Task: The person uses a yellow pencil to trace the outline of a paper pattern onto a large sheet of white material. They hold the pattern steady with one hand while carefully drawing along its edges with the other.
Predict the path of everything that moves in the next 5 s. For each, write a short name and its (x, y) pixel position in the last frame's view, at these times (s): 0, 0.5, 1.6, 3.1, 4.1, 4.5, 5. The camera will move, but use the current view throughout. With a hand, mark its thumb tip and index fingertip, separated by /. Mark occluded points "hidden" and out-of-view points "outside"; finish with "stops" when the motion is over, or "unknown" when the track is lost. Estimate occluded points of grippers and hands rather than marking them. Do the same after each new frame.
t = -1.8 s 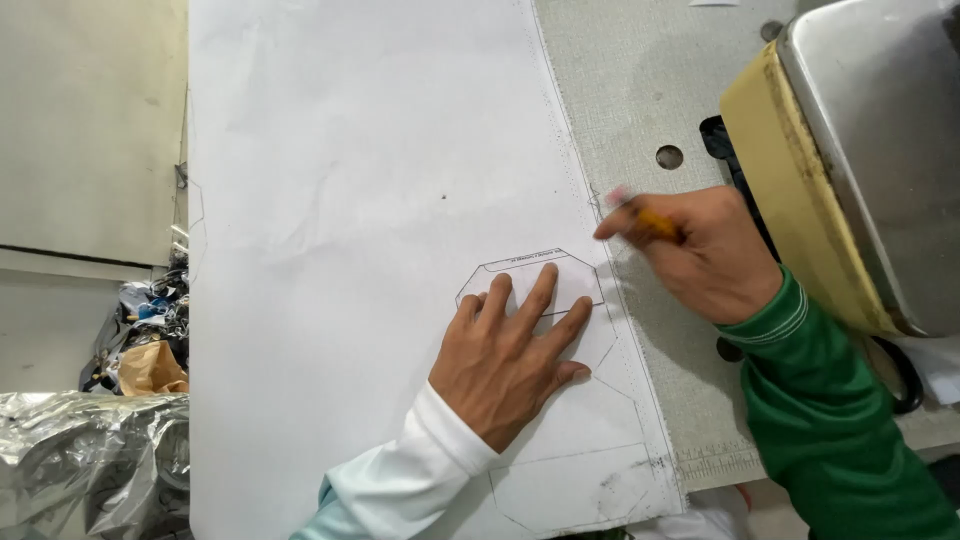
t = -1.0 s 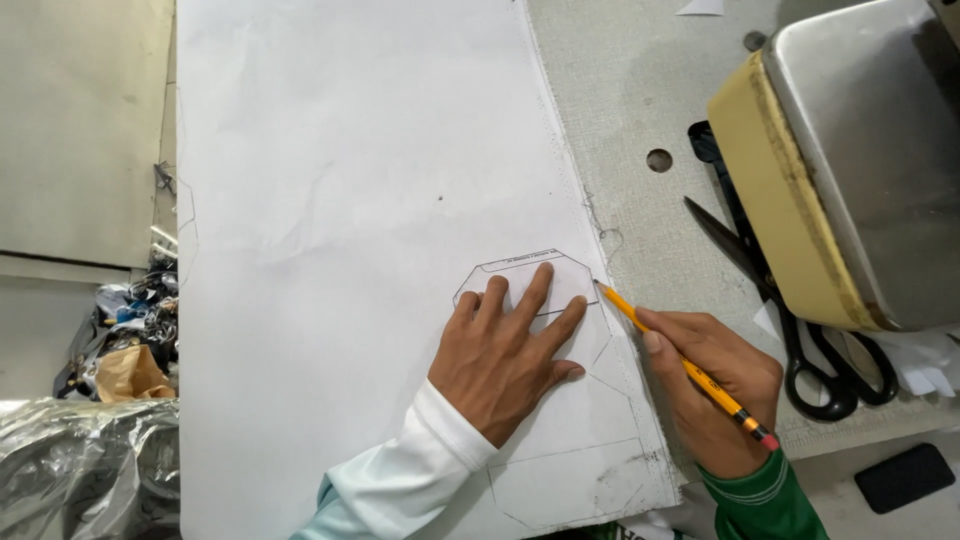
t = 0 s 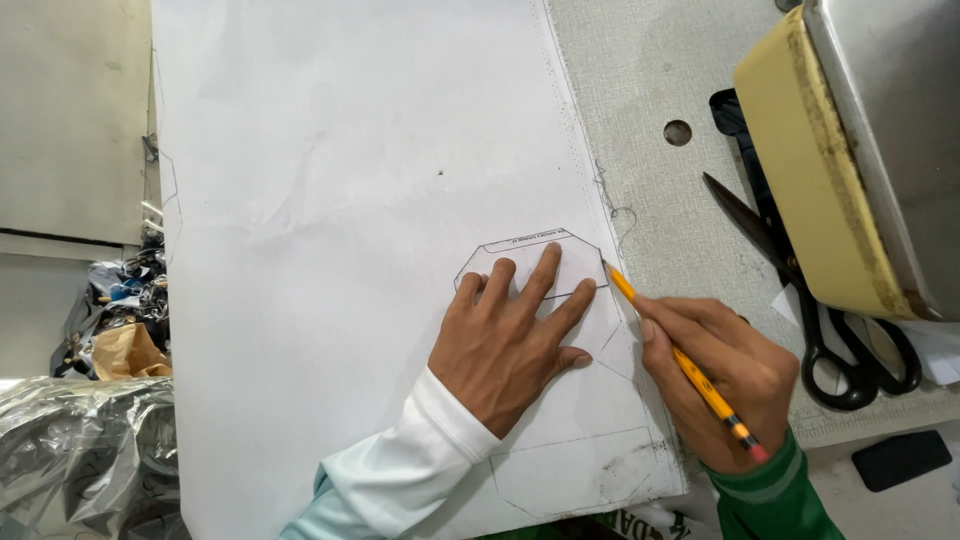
yellow pencil: (684, 361) (701, 389) (712, 303) (724, 282) (717, 276) (690, 248) (590, 186)
left hand: (589, 353)/(586, 283) (593, 348)/(587, 280) (590, 353)/(586, 280) (581, 355)/(582, 280) (586, 350)/(584, 281) (584, 356)/(581, 282) (597, 395)/(576, 287)
right hand: (647, 318)/(640, 298) (667, 342)/(660, 323) (664, 273)/(653, 259) (667, 264)/(650, 252) (661, 261)/(646, 245) (644, 234)/(622, 211) (524, 201)/(526, 197)

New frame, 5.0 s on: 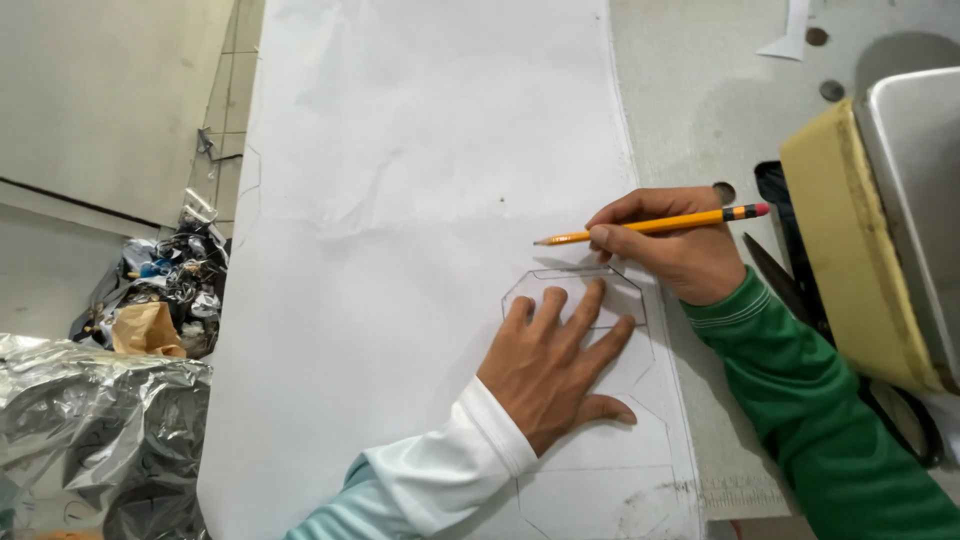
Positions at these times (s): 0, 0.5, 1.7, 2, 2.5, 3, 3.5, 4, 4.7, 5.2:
yellow pencil: (653, 226) (641, 228) (713, 217) (718, 215) (710, 216) (732, 212) (679, 223) (635, 230) (628, 299) (620, 306)
left hand: (633, 424)/(626, 318) (637, 427)/(616, 315) (634, 428)/(623, 313) (631, 427)/(621, 314) (632, 426)/(623, 313) (635, 426)/(625, 314) (634, 424)/(618, 314) (629, 424)/(618, 318) (634, 400)/(608, 335) (569, 340)/(553, 331)
right hand: (589, 232)/(590, 229) (573, 239)/(581, 250) (627, 230)/(633, 243) (630, 228)/(636, 241) (623, 231)/(631, 242) (643, 228)/(652, 235) (597, 232)/(605, 248) (566, 246)/(560, 239) (621, 293)/(590, 295) (591, 311)/(581, 302)

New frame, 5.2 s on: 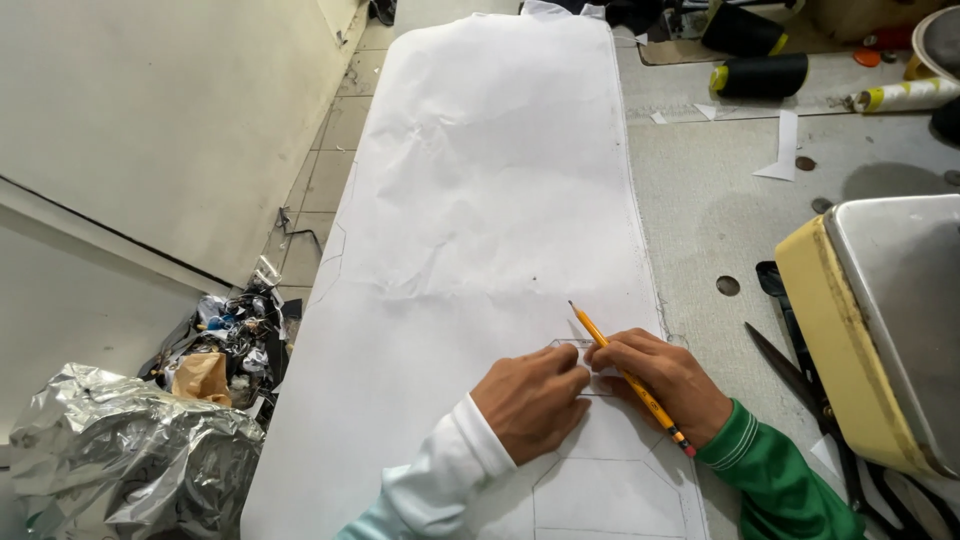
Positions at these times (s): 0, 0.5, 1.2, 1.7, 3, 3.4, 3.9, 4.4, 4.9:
yellow pencil: (630, 376) (619, 386) (537, 379) (476, 341) (503, 351) (484, 360) (504, 353) (492, 364) (497, 369)
left hand: (583, 403)/(570, 393) (573, 373)/(604, 333) (585, 349)/(566, 347) (526, 306)/(517, 295) (546, 332)/(549, 331) (522, 346)/(523, 358) (548, 332)/(548, 333) (524, 344)/(527, 353) (517, 352)/(518, 364)
right hand: (604, 380)/(595, 369) (599, 375)/(582, 375) (614, 377)/(566, 377) (602, 378)/(559, 381) (601, 371)/(551, 378) stops

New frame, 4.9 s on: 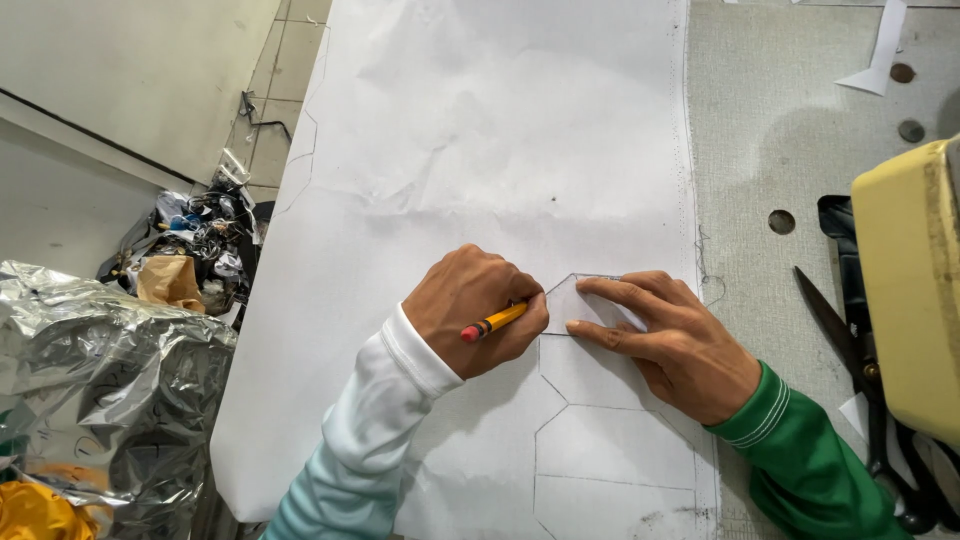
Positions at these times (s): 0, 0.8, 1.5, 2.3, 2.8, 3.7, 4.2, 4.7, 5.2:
yellow pencil: (506, 316) (512, 313) (492, 354) (507, 356) (510, 383) (496, 253) (526, 285) (544, 256) (550, 250)
small paper pattern: (617, 309) (615, 314) (615, 313) (621, 311) (618, 308) (676, 266) (646, 268) (639, 277) (639, 256)
left hand: (533, 299)/(531, 310) (536, 296)/(515, 324) (541, 320)/(540, 318) (551, 321)/(550, 324) (552, 351)/(551, 352) (553, 231)/(538, 189) (584, 284)/(547, 223) (587, 270)/(587, 193) (574, 248)/(592, 190)
right hand: (627, 325)/(566, 332) (625, 328)/(568, 333) (620, 330)/(562, 325) (626, 327)/(565, 323) (628, 325)/(565, 323) (668, 249)/(714, 235) (612, 263)/(643, 230) (667, 264)/(681, 236) (661, 260)/(662, 219)

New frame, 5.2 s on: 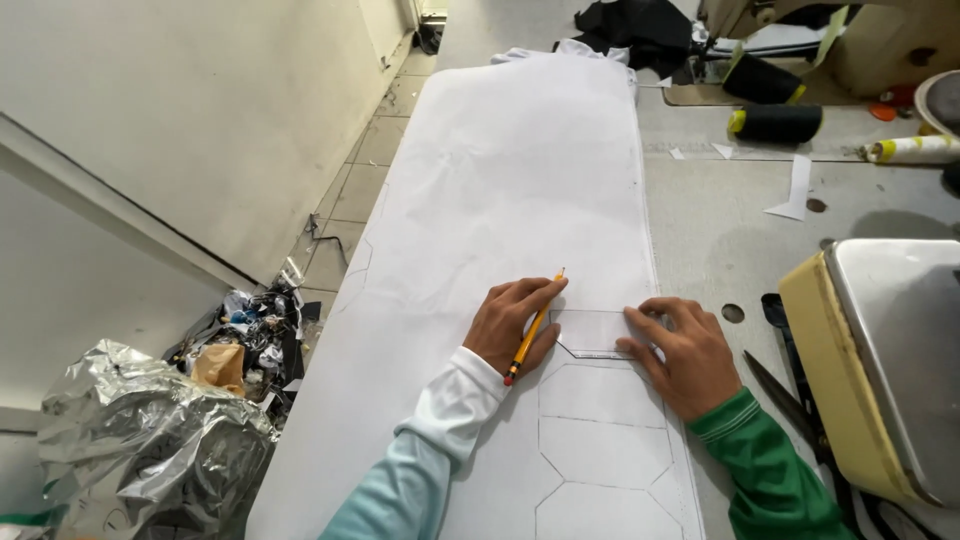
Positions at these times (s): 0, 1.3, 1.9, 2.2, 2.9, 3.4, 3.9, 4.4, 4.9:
yellow pencil: (535, 327) (530, 326) (530, 327) (531, 327) (563, 387) (604, 379) (713, 404) (641, 397) (624, 392)
small paper pattern: (606, 334) (602, 333) (601, 333) (601, 335) (610, 329) (608, 333) (605, 350) (599, 364) (598, 364)
left hand: (554, 326)/(565, 282) (566, 328)/(562, 277) (564, 327)/(562, 279) (563, 323)/(565, 276) (596, 352)/(575, 358) (617, 424)/(601, 357) (581, 362)/(583, 321) (579, 373)/(583, 337) (579, 383)/(585, 332)
right hand: (625, 339)/(625, 307) (619, 342)/(619, 313) (616, 349)/(616, 311) (610, 352)/(606, 317) (595, 360)/(595, 329) (607, 357)/(626, 333) (683, 368)/(655, 302) (609, 366)/(630, 349) (605, 385)/(615, 352)

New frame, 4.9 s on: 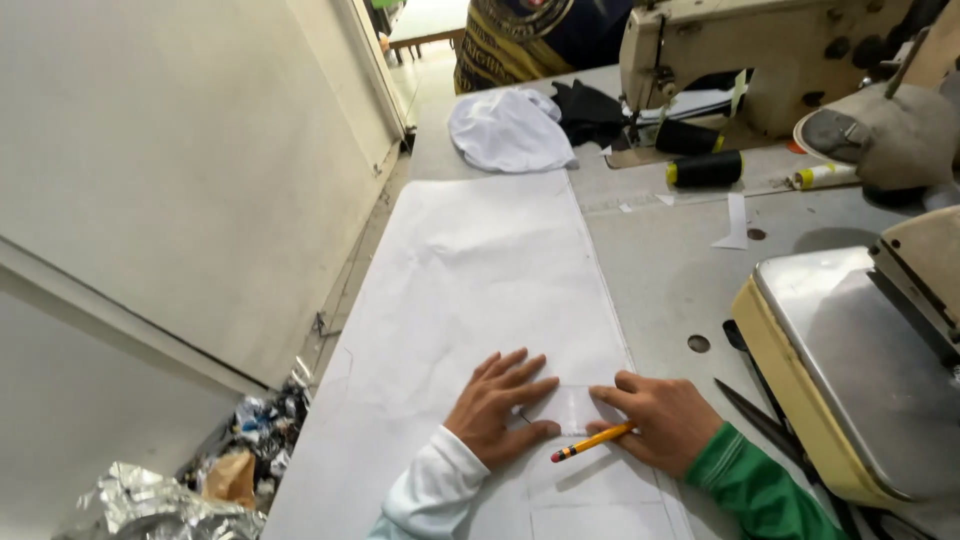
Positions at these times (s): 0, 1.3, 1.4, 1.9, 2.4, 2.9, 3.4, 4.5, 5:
yellow pencil: (609, 435) (612, 409) (614, 408) (623, 414) (618, 416) (619, 415) (617, 419) (634, 401) (627, 402)
right hand: (588, 431)/(594, 396) (620, 413)/(606, 380) (620, 412)/(604, 377) (617, 420)/(609, 388) (610, 422)/(600, 387) (614, 421)/(603, 388) (614, 423)/(603, 382) (628, 413)/(609, 384) (623, 413)/(607, 383)

